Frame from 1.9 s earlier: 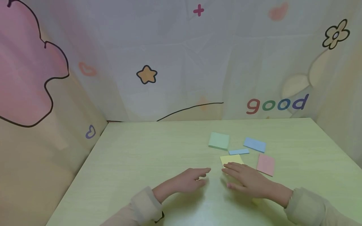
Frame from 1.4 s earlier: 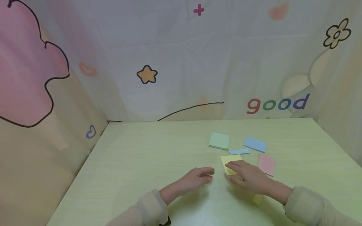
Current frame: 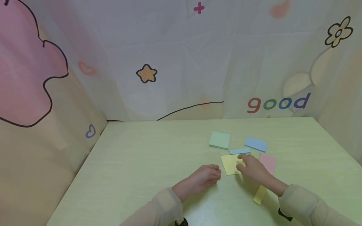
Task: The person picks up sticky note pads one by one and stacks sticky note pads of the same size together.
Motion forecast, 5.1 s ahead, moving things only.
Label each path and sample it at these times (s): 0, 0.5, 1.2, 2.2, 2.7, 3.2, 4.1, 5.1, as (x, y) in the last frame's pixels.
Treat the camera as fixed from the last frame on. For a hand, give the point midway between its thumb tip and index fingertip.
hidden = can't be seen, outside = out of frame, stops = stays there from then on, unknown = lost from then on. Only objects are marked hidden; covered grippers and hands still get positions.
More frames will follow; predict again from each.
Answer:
yellow square sticky note pad: (232, 164) (233, 165) (232, 165) (229, 167) (228, 167) (226, 167) (223, 165) (223, 164)
right hand: (235, 158) (237, 157) (236, 157) (233, 158) (229, 157) (230, 158) (226, 151) (226, 152)

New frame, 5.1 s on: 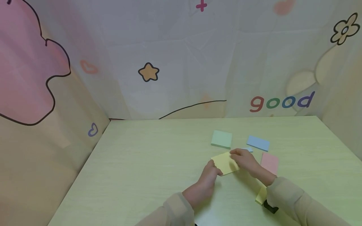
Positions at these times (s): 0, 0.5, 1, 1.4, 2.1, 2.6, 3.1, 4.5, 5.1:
yellow square sticky note pad: (225, 163) (224, 164) (222, 165) (221, 165) (218, 166) (214, 167) stops
left hand: (216, 163) (212, 162) (210, 160) (211, 159) (208, 160) (205, 160) (203, 160) (208, 143) (210, 141)
right hand: (228, 152) (228, 153) (231, 147) (230, 147) (228, 149) (225, 150) (223, 150) (229, 136) (230, 136)

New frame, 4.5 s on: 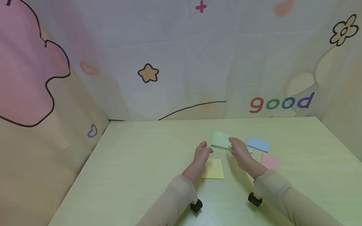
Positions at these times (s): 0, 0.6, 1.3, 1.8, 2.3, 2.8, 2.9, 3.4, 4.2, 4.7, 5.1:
green square sticky note pad: (221, 140) (221, 140) (221, 140) (219, 141) (218, 144) (218, 144) (218, 144) (217, 144) (217, 145) stops
right hand: (229, 137) (230, 137) (229, 138) (228, 139) (226, 140) (223, 132) (223, 132) unknown

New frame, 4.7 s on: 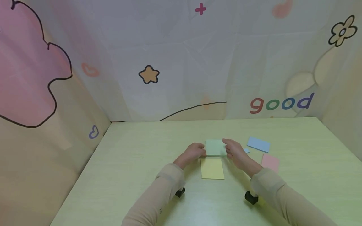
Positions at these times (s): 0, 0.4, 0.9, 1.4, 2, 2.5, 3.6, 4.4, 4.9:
green square sticky note pad: (216, 148) (216, 148) (216, 148) (216, 148) (216, 147) (216, 148) (214, 147) (209, 146) (207, 148)
right hand: (223, 138) (220, 141) (217, 160) (220, 170) (220, 171) (222, 172) stops

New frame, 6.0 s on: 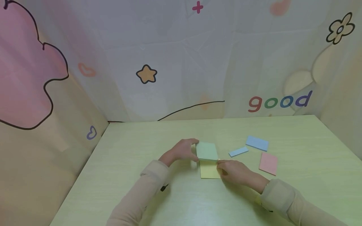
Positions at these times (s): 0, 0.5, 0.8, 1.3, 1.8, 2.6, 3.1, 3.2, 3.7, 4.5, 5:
green square sticky note pad: (207, 151) (204, 156) (203, 159) (202, 164) (200, 170) (199, 173) (201, 174) (201, 175) (205, 176) (207, 175) (208, 175)
left hand: (198, 147) (196, 152) (195, 154) (194, 158) (192, 163) (192, 166) (193, 164) (194, 164) (197, 165) (201, 165) (203, 165)

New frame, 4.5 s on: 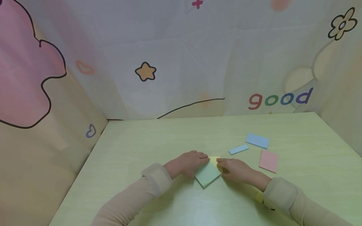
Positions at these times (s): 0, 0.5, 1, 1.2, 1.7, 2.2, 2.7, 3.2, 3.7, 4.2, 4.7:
green square sticky note pad: (207, 173) (208, 173) (209, 172) (209, 171) (209, 171) (208, 170) (209, 169) (211, 169) stops
left hand: (201, 163) (203, 163) (204, 163) (204, 162) (202, 158) (191, 165) (195, 163) (198, 159) (199, 171) (200, 170) (201, 169)
right hand: (221, 170) (222, 171) (219, 169) (220, 170) (219, 167) (218, 159) stops

